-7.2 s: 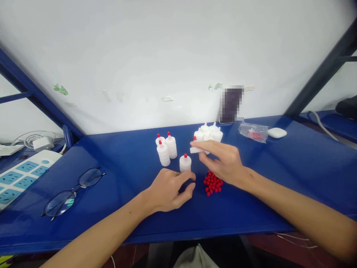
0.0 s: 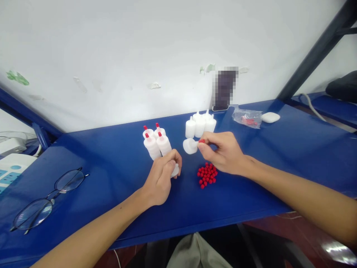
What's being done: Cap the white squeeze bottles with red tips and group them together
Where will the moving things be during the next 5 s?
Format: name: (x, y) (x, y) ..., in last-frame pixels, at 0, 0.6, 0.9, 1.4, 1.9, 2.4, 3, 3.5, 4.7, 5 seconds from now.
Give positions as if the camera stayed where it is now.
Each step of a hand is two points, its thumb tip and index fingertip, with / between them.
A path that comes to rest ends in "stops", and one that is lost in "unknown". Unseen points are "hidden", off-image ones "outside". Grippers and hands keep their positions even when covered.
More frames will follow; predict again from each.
white squeeze bottle: (175, 170) (180, 170) (179, 169) (176, 171) (172, 174) (163, 170) (180, 179) (179, 176) (179, 169) (179, 158)
red tip: (202, 141) (184, 156) (184, 156) (184, 156) (184, 156) hidden hidden hidden hidden hidden
red tip: hidden hidden hidden hidden hidden hidden hidden hidden (193, 166) (186, 148)
left hand: (176, 158)/(180, 169) (181, 156)/(185, 174) (180, 155)/(179, 175) (184, 163)/(183, 179) (187, 171)/(178, 184) (162, 159)/(170, 169) (190, 180)/(193, 177) (189, 173)/(189, 178) (180, 172)/(184, 170) (167, 162)/(170, 168)
right hand: (197, 145)/(208, 154) (188, 152)/(195, 156) (182, 172)/(189, 170) (181, 173)/(186, 170) (182, 173)/(180, 172) (184, 155)/(185, 152) (203, 155)/(213, 160) (201, 157)/(207, 162) (191, 167)/(194, 170) (185, 152)/(189, 151)

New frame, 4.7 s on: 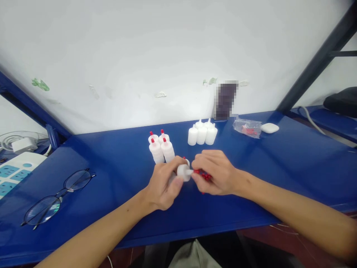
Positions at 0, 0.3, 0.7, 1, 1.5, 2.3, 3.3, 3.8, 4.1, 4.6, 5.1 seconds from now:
white squeeze bottle: (184, 173) (183, 163) (184, 159) stops
red tip: (196, 171) (189, 154) (184, 155) (184, 155) (184, 155) (184, 155) hidden hidden hidden hidden hidden
red tip: hidden hidden hidden hidden (196, 160) hidden (184, 150) stops
left hand: (184, 177)/(187, 175) (172, 167)/(174, 172) (184, 175)/(183, 187) (185, 175)/(179, 189) (182, 169)/(179, 185) (189, 184)/(190, 178) (183, 185)/(186, 191) (194, 185)/(191, 195) (188, 168)/(184, 187) (189, 177)/(183, 190) (184, 189)/(173, 196)
right hand: (194, 172)/(196, 175) (188, 157)/(192, 157) (201, 173)/(207, 172) (204, 176)/(212, 175) (199, 161)/(200, 164) (185, 179)/(191, 183) (195, 156)/(196, 156) (205, 170)/(212, 174) (199, 163)/(201, 167) (190, 176)/(188, 177) (185, 186)/(182, 187)

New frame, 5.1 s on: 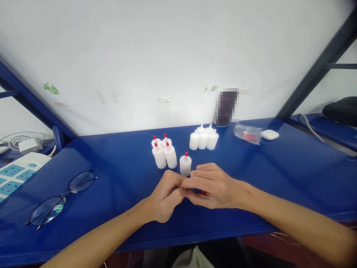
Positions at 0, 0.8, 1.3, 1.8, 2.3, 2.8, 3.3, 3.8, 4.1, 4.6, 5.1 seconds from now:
white squeeze bottle: (185, 165) (184, 162) (184, 165) (164, 167) (157, 166) (155, 158) stops
white squeeze bottle: (213, 141) (213, 141) (213, 141) (213, 145) (191, 167) (173, 162) (181, 166) (181, 166) (184, 168) (187, 173) (187, 174)
red tip: hidden (188, 150) (184, 154) (161, 155) (153, 156) (152, 149) stops
left hand: (186, 193)/(175, 199) (182, 167)/(179, 153) (187, 169)/(182, 158) (168, 169)/(154, 168) (166, 172)/(143, 176) (166, 168)/(148, 174) (171, 177)/(148, 180) (179, 171)/(176, 167) (187, 172)/(186, 160) (194, 177)/(190, 166) (198, 182)/(195, 173)
right hand: (187, 190)/(184, 191) (191, 154)/(188, 149) (217, 131)/(214, 128) (213, 138)/(216, 137) (188, 169)/(189, 161) (170, 164)/(173, 158) (185, 160)/(181, 155) (200, 177)/(212, 178) (201, 169)/(207, 171) (191, 157)/(191, 160) (190, 167)/(187, 167)

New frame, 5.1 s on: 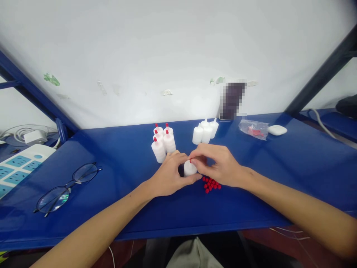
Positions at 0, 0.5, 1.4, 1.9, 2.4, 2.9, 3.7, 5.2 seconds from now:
white squeeze bottle: (190, 168) (188, 169) (182, 172) (183, 176) (186, 178) (182, 174) (195, 182) (180, 174)
red tip: (191, 160) (197, 160) (195, 170) (194, 173) (195, 171) (190, 163) (184, 155) (174, 154)
left hand: (202, 176)/(198, 167) (200, 177)/(192, 176) (194, 169)/(182, 185) (194, 167)/(183, 187) (193, 165)/(189, 181) (198, 172)/(185, 185) (198, 178)/(192, 188) (193, 168)/(186, 182)
right hand: (194, 161)/(191, 161) (197, 163)/(197, 163) (191, 174)/(194, 173) (190, 177)/(197, 179) (190, 177)/(199, 179) (190, 177)/(194, 178) (188, 157)/(188, 158) (192, 173)/(192, 175)

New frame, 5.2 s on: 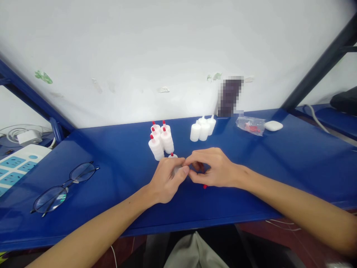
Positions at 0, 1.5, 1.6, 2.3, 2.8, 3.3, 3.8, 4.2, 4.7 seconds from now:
white squeeze bottle: (177, 171) (172, 156) stops
red tip: hidden hidden hidden (192, 161) (198, 152) (205, 140) (170, 148) stops
left hand: (190, 165)/(184, 179) (187, 175)/(183, 186) (185, 174)/(182, 185) (185, 174)/(189, 176) (189, 172)/(191, 179) (185, 162)/(191, 186) (189, 183)/(181, 195) (185, 177)/(187, 179) (205, 187)/(188, 186)
right hand: (189, 170)/(189, 171) (201, 169)/(207, 171) (205, 172)/(211, 172) (196, 165)/(195, 165) (187, 176)/(184, 176) (199, 146)/(203, 145) (174, 149)/(175, 146) (205, 191)/(198, 176) (201, 181)/(201, 180)

